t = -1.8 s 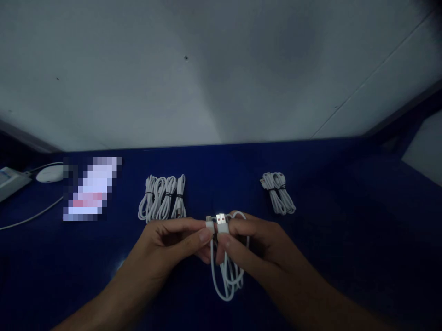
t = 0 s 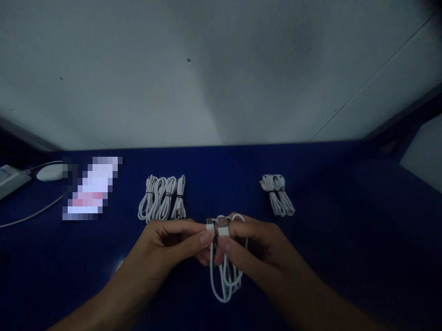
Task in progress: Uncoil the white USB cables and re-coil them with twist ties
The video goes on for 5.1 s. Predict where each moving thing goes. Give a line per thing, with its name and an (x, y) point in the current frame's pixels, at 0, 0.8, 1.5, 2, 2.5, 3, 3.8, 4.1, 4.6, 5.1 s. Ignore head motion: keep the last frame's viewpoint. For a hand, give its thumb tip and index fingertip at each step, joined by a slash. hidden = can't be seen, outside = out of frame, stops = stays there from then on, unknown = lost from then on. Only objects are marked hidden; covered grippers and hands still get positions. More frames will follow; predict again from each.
left hand: (205, 235)/(219, 239) (208, 237)/(219, 245) (208, 236)/(216, 251) (210, 235)/(215, 256) (209, 235)/(214, 255) (211, 237)/(216, 254) (208, 237)/(214, 254) (208, 236)/(215, 252) (207, 233)/(215, 249) (208, 234)/(221, 233)

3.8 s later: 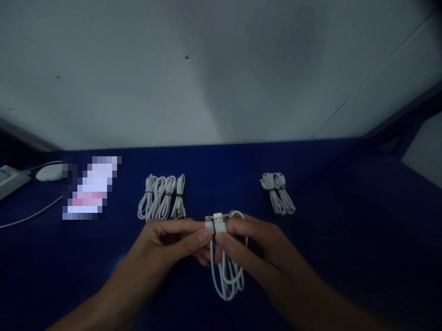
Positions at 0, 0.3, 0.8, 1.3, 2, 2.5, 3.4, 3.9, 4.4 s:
left hand: (208, 235)/(214, 253) (208, 235)/(215, 251) (206, 232)/(215, 248) (208, 232)/(221, 232) (207, 232)/(220, 233) (208, 233)/(221, 231) (207, 231)/(220, 233) (207, 233)/(218, 238) (208, 231)/(216, 247)

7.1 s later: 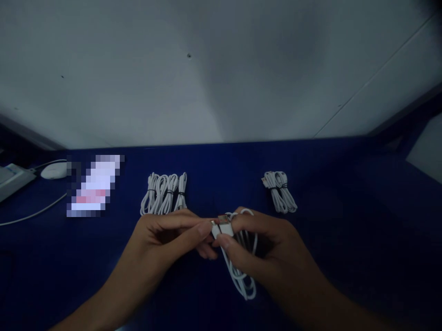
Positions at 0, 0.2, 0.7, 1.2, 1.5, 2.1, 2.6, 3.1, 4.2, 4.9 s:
white USB cable: (237, 255) (238, 256) (241, 262) (239, 261) (235, 257) (234, 259) (233, 259) (235, 261) (228, 265) (226, 261)
left hand: (214, 223)/(220, 251) (215, 228)/(220, 251) (215, 240)/(219, 254) (213, 233)/(222, 246) (222, 242)/(227, 243) (209, 228)/(213, 253) (209, 230)/(210, 261) (209, 232)/(212, 257) (221, 237)/(215, 229) (215, 242)/(211, 233)
right hand: (216, 238)/(215, 257) (219, 240)/(216, 257) (218, 255)/(225, 275) (217, 248)/(220, 268) (217, 236)/(206, 257) (218, 231)/(217, 259) (218, 232)/(210, 261) (215, 234)/(209, 265) (219, 245)/(240, 273) (222, 225)/(222, 259)

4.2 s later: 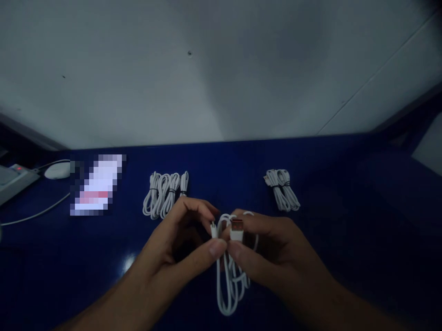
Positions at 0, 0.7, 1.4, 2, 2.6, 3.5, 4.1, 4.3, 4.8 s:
white USB cable: (231, 263) (229, 259) (223, 250) (221, 252) (220, 251) (222, 255) stops
left hand: (224, 235)/(218, 227) (218, 240)/(214, 231) (214, 227)/(219, 222) (215, 227)/(227, 230) (219, 237)/(226, 234) (225, 243)/(225, 242) (225, 244)/(222, 246) (224, 244)/(222, 248) (226, 244)/(226, 234)
right hand: (223, 243)/(244, 271) (226, 222)/(226, 257) (230, 222)/(215, 266) (222, 227)/(225, 272) (219, 226)/(220, 279) (217, 227)/(195, 259) (220, 226)/(234, 277) (220, 225)/(232, 274) (218, 227)/(229, 278)

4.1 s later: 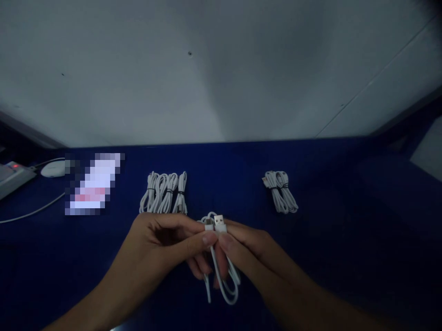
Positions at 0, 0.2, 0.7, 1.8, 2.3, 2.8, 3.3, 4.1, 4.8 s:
left hand: (220, 246)/(218, 248) (219, 245)/(217, 250) (222, 246)/(221, 236) (223, 250)/(220, 239) (220, 247)/(219, 242) (222, 245)/(219, 246) (219, 243)/(217, 246) (222, 244)/(219, 242) (205, 216)/(212, 235)
right hand: (215, 227)/(228, 280) (216, 227)/(226, 277) (214, 228)/(224, 281) (213, 226)/(229, 282) (212, 228)/(225, 283) (212, 226)/(227, 281) (216, 225)/(231, 283) (215, 229)/(232, 285) (222, 221)/(216, 249)

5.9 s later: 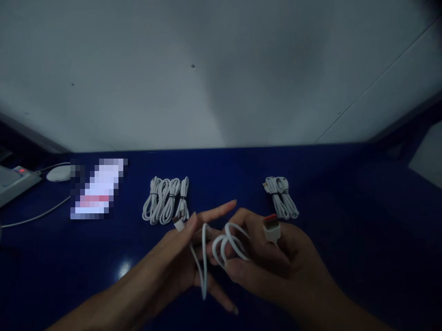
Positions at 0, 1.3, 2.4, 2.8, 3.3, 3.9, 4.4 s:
white USB cable: (221, 247) (226, 243) (220, 225) (217, 224) (220, 224) (226, 219) (226, 220)
left hand: (200, 212)/(236, 207) (226, 240)/(245, 237) (203, 220)/(218, 207) (200, 214)/(218, 205) (198, 213)/(214, 200) (193, 209)/(219, 204) (193, 207)/(218, 202)
right hand: (222, 273)/(247, 280) (235, 216)/(269, 248) (245, 200)/(217, 205) (247, 201)/(215, 207) (244, 198)/(222, 208) (252, 197)/(244, 200) (259, 192)/(239, 193)

